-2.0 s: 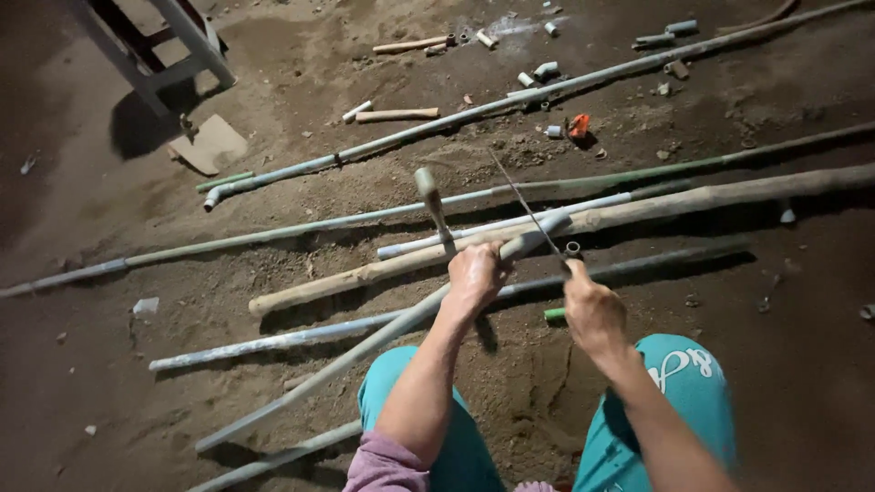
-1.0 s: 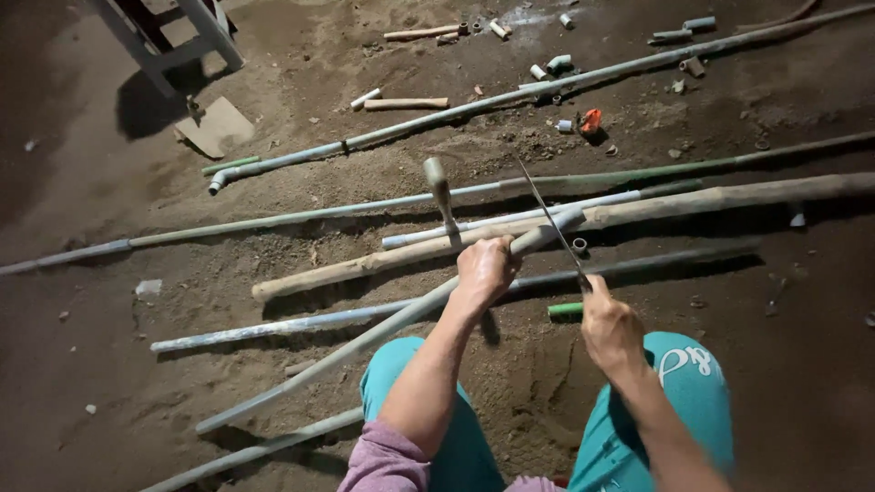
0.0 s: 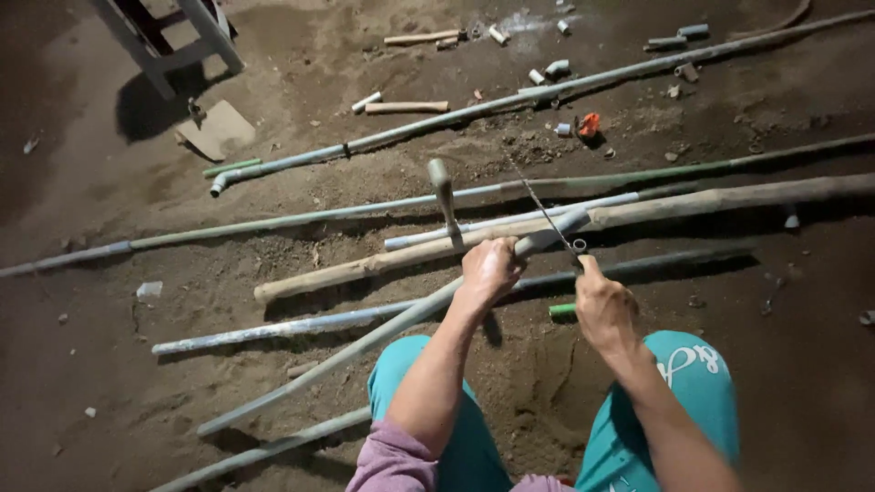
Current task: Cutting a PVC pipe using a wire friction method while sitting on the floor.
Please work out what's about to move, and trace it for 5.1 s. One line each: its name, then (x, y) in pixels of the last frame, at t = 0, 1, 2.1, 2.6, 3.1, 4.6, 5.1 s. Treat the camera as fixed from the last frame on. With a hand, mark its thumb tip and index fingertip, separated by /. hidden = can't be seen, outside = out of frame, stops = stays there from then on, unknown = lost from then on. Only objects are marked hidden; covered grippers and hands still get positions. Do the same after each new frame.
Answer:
thin hacksaw blade with handle: (547, 217) (553, 212) (566, 229) (555, 218) (552, 215) (563, 213) (567, 232)
right hand: (590, 284)/(580, 263) (598, 290)/(590, 270) (613, 305)/(605, 282) (604, 297)/(594, 283) (598, 287)/(588, 266) (602, 291)/(594, 269) (602, 304)/(594, 279)

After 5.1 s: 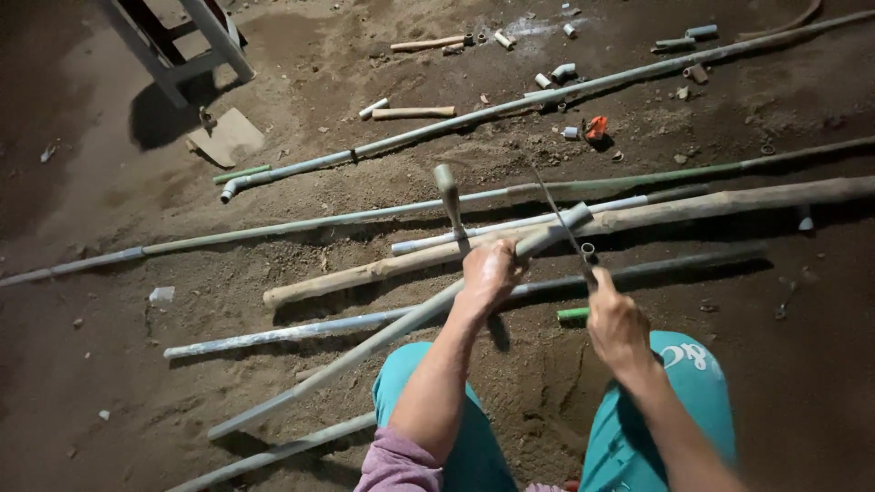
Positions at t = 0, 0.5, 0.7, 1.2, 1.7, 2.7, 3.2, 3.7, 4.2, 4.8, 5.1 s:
long bent grey PVC pipe: (402, 325) (403, 321) (401, 323) (400, 326) (399, 326) (364, 318) (326, 317) (328, 330) (375, 313) (379, 324) (382, 327)
thin hacksaw blade with handle: (565, 227) (559, 221) (563, 232) (555, 226) (554, 205) (546, 224) (499, 241) (492, 232) (563, 213) (549, 221) (541, 222)
left hand: (523, 268)/(518, 254) (522, 264)/(519, 257) (521, 268)/(515, 258) (519, 269)/(512, 258) (521, 266)/(514, 255) (470, 247)/(470, 244) (391, 249)/(397, 235) (406, 268)/(412, 264) (471, 257)/(478, 237) (503, 261)/(502, 247) (504, 261)/(500, 248)
right hand: (601, 298)/(592, 274) (599, 298)/(591, 278) (608, 303)/(601, 286) (603, 304)/(598, 276) (594, 280)/(583, 256) (564, 307)/(564, 291) (518, 305)/(516, 300) (509, 304)/(508, 295) (573, 290)/(571, 281) (586, 285)/(578, 264) (582, 280)/(572, 256)

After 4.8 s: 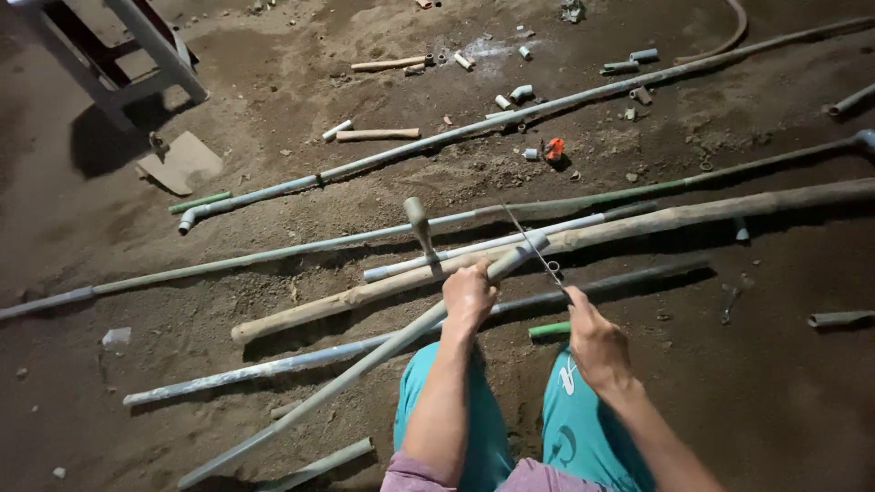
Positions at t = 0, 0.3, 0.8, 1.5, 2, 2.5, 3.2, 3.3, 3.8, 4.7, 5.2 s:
long bent grey PVC pipe: (372, 359) (375, 363) (388, 354) (395, 353) (387, 358) (384, 358) stops
thin hacksaw blade with handle: (535, 249) (527, 250) (534, 262) (522, 250) (517, 244) (514, 240) (540, 262) (535, 252) stops
right hand: (573, 309)/(564, 289) (569, 304)/(558, 282) (576, 321)/(568, 294) (567, 305)/(557, 278) (561, 301)/(548, 274) (565, 302)/(555, 277) (586, 325)/(578, 297) stops

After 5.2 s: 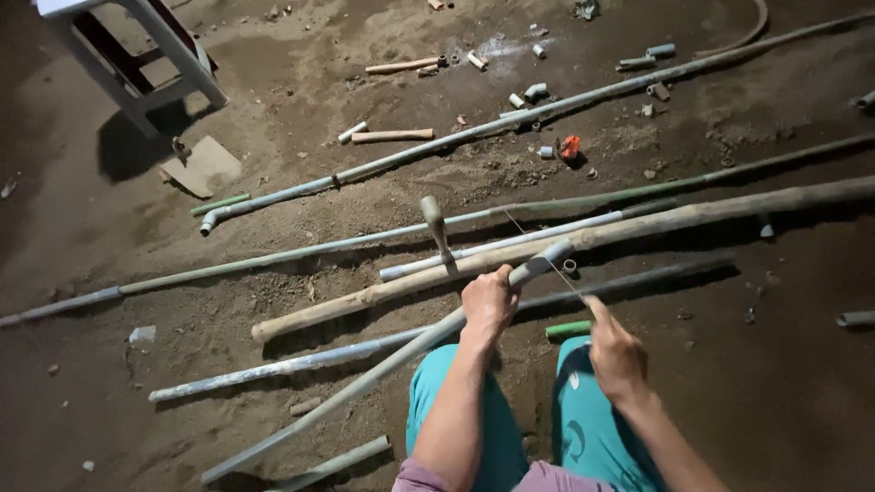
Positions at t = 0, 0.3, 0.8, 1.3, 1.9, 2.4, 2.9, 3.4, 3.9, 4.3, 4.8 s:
thin hacksaw blade with handle: (545, 256) (553, 267) (557, 276) (560, 264) (545, 238) (537, 235) (540, 235) (546, 240) (548, 246) (540, 234) (535, 240)
right hand: (600, 326)/(589, 297) (600, 335)/(590, 303) (598, 346)/(586, 317) (599, 338)/(589, 308) (589, 303)/(580, 279) (586, 305)/(578, 277) (583, 317)/(573, 287) (587, 313)/(577, 288) (592, 318)/(584, 294) (587, 306)/(581, 281) (585, 310)/(578, 283)

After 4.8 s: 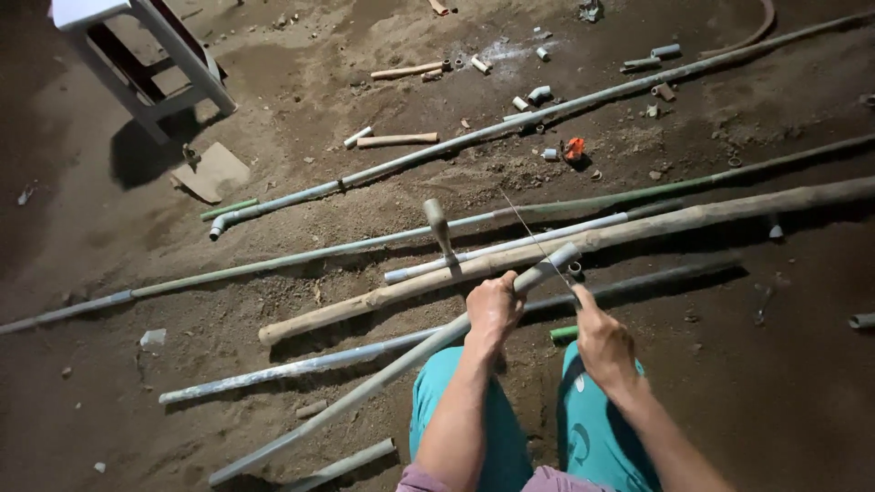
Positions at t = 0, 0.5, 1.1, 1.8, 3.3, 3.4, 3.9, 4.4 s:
thin hacksaw blade with handle: (539, 243) (541, 248) (558, 269) (547, 255) (536, 244) (546, 255) (558, 264) (559, 266)
right hand: (589, 313)/(582, 286) (593, 321)/(578, 294) (602, 342)/(590, 310) (599, 316)/(589, 289) (586, 317)/(572, 289) (593, 332)/(580, 302) (601, 334)/(594, 306) (605, 335)/(598, 309)

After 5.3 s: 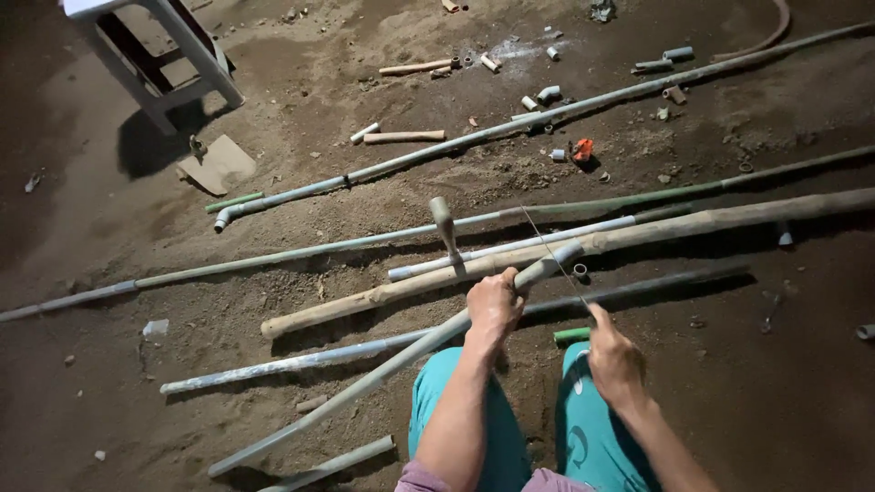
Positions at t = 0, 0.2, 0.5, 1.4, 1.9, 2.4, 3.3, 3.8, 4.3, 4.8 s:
thin hacksaw blade with handle: (558, 261) (562, 268) (559, 265) (560, 264) (561, 264) (562, 267) (576, 256) (576, 259) (571, 267) (572, 272)
right hand: (599, 334)/(588, 307) (605, 343)/(596, 315) (602, 342)/(590, 310) (601, 331)/(593, 305) (598, 329)/(593, 305) (601, 344)/(591, 315) (612, 325)/(603, 300) (613, 328)/(609, 303) (609, 337)/(605, 313) (606, 352)/(602, 320)

